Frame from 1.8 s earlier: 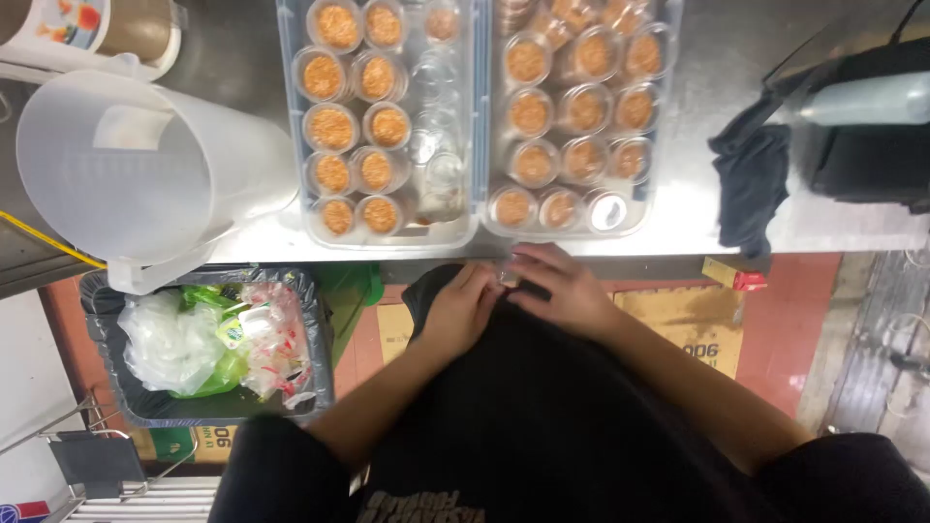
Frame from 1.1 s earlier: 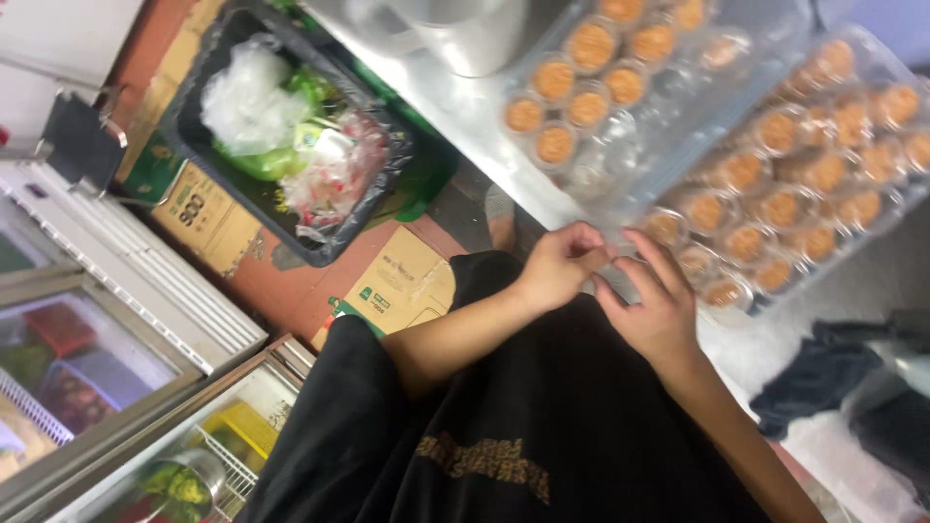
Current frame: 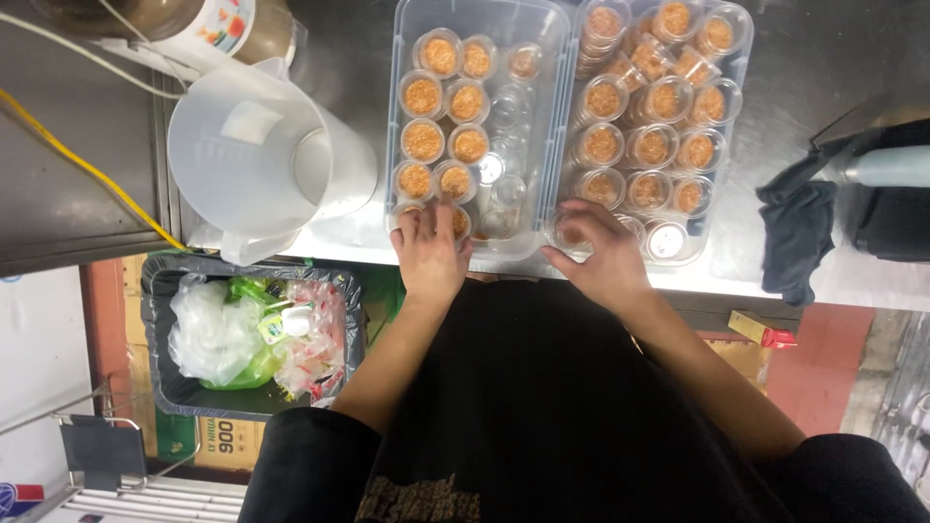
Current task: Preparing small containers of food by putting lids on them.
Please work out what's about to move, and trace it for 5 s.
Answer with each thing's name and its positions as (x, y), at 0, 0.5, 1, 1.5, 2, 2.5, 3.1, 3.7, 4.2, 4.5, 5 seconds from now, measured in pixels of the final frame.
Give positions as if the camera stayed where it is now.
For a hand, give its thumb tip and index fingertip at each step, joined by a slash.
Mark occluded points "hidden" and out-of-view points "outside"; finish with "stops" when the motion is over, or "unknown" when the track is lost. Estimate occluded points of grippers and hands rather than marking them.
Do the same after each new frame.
small clear cup of orange food: (453, 222) (480, 231) (593, 226) (700, 251) (822, 295) (825, 307) (835, 305) (763, 273) (657, 166) (563, 61) (571, 72)
small clear plastic lid: (574, 235) (575, 238) (640, 222) (781, 258) outside outside outside (858, 297) (691, 169) hidden hidden
left hand: (467, 244)/(447, 200) (498, 253)/(477, 207) (620, 252)/(592, 209) (759, 264)/(775, 226) (892, 302)/(927, 272) (880, 315)/(908, 285) (920, 331)/outside (836, 299)/(834, 258) (623, 245)/(616, 210) (527, 247)/(528, 227) (493, 215)/(493, 215)
right hand: (545, 249)/(566, 232) (544, 257)/(563, 229) (626, 251)/(651, 222) (802, 283)/(841, 250) outside outside outside (845, 313)/(867, 273) (674, 179)/(690, 144) (570, 74)/(566, 40) (587, 57)/(576, 52)

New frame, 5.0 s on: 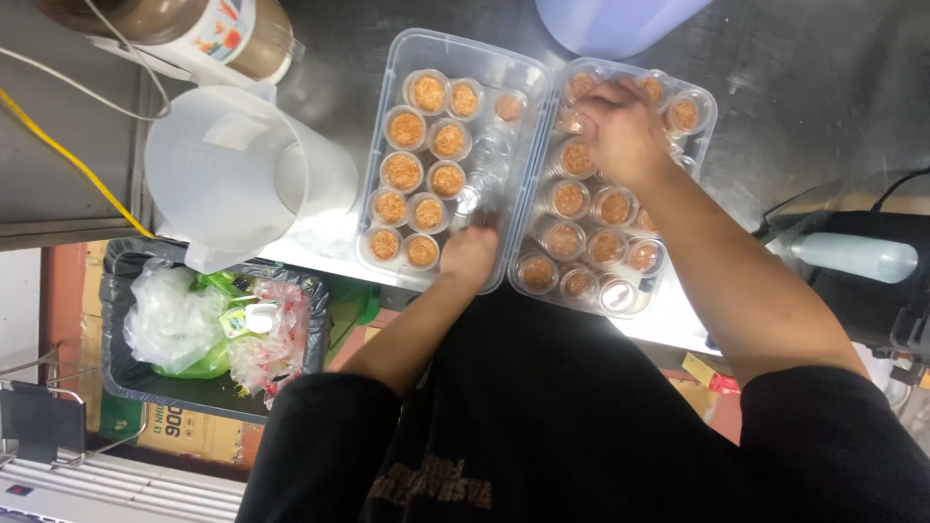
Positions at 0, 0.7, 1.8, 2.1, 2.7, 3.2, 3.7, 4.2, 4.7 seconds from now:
small clear cup of orange food: (574, 121) (553, 131) stops
small clear cup of orange food: hidden hidden (406, 208) (401, 210) (520, 267) (449, 288) (360, 313) (422, 241) (714, 362)
left hand: (482, 247)/(483, 246) (491, 236)/(482, 226) (362, 246)/(362, 235) (389, 235)/(389, 218) (512, 283)/(530, 241) (423, 295)/(443, 262) (333, 323)/(346, 284) (419, 219)/(437, 230) (653, 305)/(678, 284)
right hand: (588, 116)/(578, 110) (533, 220)/(536, 210) (400, 228)/(402, 201) (399, 228)/(415, 220) (517, 300)/(530, 265) (526, 202)/(532, 194) (504, 130)/(511, 111) (523, 227)/(538, 212) (780, 453)/(809, 430)

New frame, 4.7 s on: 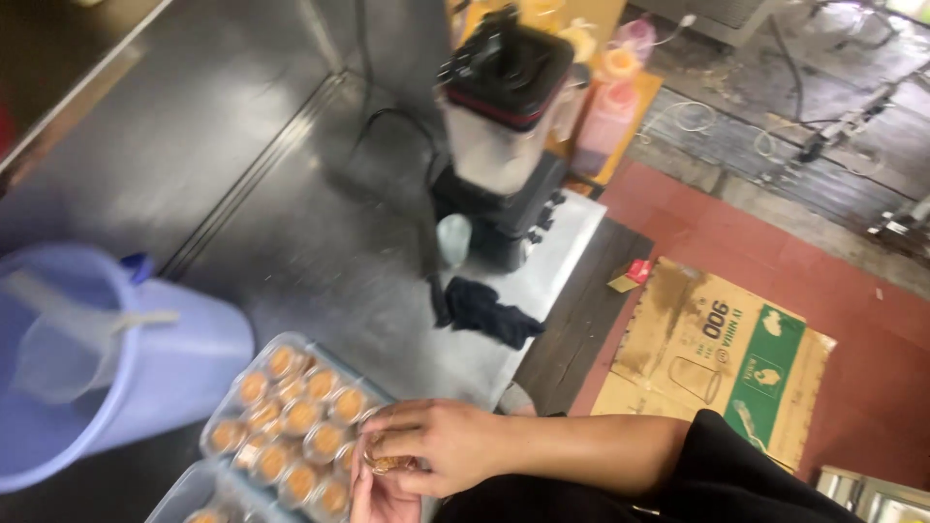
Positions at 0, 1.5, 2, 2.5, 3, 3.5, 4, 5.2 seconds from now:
small clear cup of orange food: (384, 456) outside outside outside outside outside hidden hidden
small clear plastic lid: (385, 447) (339, 520) outside (341, 522) outside hidden hidden hidden
left hand: (361, 469)/(368, 427) outside/(321, 500) (345, 520)/(315, 509) outside/(344, 508) outside outside outside outside
right hand: (393, 479)/(371, 456) outside outside outside outside outside outside outside

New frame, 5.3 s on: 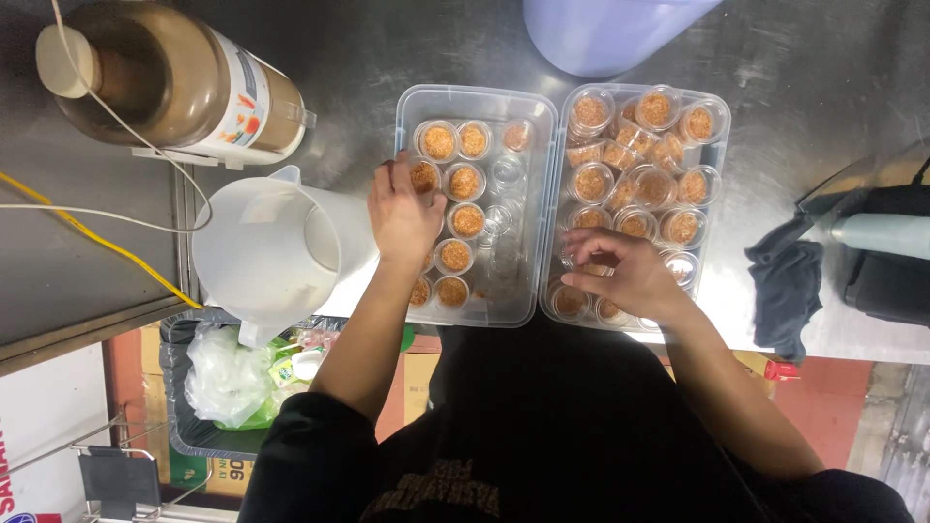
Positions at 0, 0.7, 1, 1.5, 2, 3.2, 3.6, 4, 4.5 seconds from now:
small clear cup of orange food: (421, 177) (536, 220) (562, 235) (555, 258) (575, 273) (602, 272) (518, 262) (515, 265) (511, 270)
small clear plastic lid: (578, 257) (568, 231) (567, 230) (562, 259) (583, 275) (604, 272) (517, 262) (514, 264) (510, 268)
left hand: (437, 195)/(403, 156) (553, 246)/(531, 192) (575, 259)/(559, 211) (560, 270)/(557, 224) (573, 275)/(577, 239) (533, 174)/(536, 154) (520, 137)/(525, 123) (514, 162)/(520, 137) (533, 201)/(519, 183)
right hand: (567, 281)/(580, 271) (548, 241)/(563, 212) (571, 260)/(580, 224) (565, 287)/(575, 238) (571, 294)/(579, 245) (586, 279)/(600, 257) (528, 277)/(539, 260) (531, 282)/(533, 257) (532, 285)/(537, 264)

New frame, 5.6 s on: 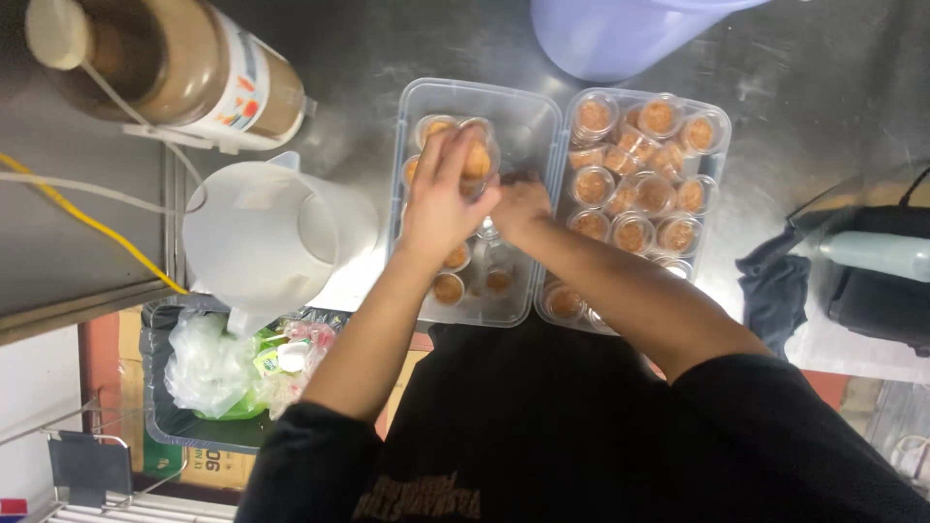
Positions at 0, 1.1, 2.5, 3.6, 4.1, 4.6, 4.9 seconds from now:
small clear cup of orange food: (474, 157) (555, 273) (684, 398) hidden hidden hidden hidden
small clear cup of orange food: (467, 223) (467, 223) (467, 223) (456, 229) (467, 230) (485, 252) (504, 274)
small clear plastic lid: hidden hidden hidden hidden hidden (519, 275) (512, 297)
left hand: (493, 181)/(474, 130) (555, 295)/(541, 225) (673, 385)/(682, 336) (467, 254)/(439, 226) (480, 254)/(447, 223) (509, 279)/(465, 239) (521, 309)/(498, 252)
right hand: (497, 203)/(500, 194) (545, 300)/(558, 261) (673, 384)/(698, 374) (500, 196)/(496, 191) (500, 198)/(493, 176) (510, 278)/(507, 265) (512, 330)/(521, 316)

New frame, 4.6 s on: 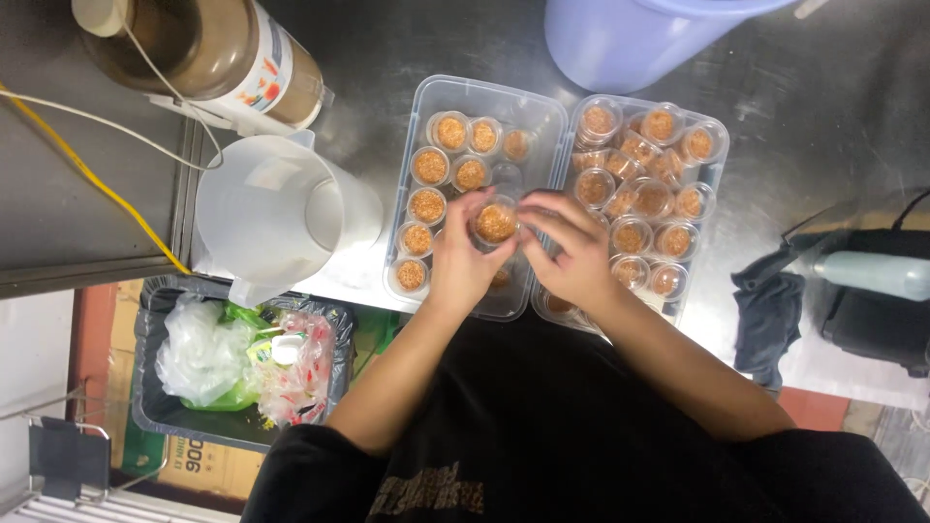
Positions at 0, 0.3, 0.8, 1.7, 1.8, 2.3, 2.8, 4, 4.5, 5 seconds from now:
small clear cup of orange food: (496, 222) (514, 242) (543, 256) (496, 264) (502, 270) (551, 257) (600, 281) (608, 288) (612, 292) (616, 291)
small clear plastic lid: (532, 225) (525, 242) (551, 258) (499, 271) (504, 276) (558, 262) (613, 279) (623, 287) (628, 291) (634, 290)
left hand: (520, 238)/(481, 195) (529, 270)/(512, 209) (539, 278)/(545, 236) (483, 270)/(490, 235) (489, 268)/(495, 237) (529, 244)/(543, 232) (519, 249)/(519, 248) (523, 227)/(520, 231) (515, 210)/(515, 210) (511, 256)/(513, 251)
right hand: (523, 229)/(522, 214) (523, 275)/(533, 260) (552, 288)/(561, 272) (497, 295)/(490, 256) (500, 299)/(497, 258) (554, 284)/(560, 248) (603, 305)/(616, 279) (615, 309)/(628, 287) (619, 311)/(634, 289) (625, 312)/(640, 290)

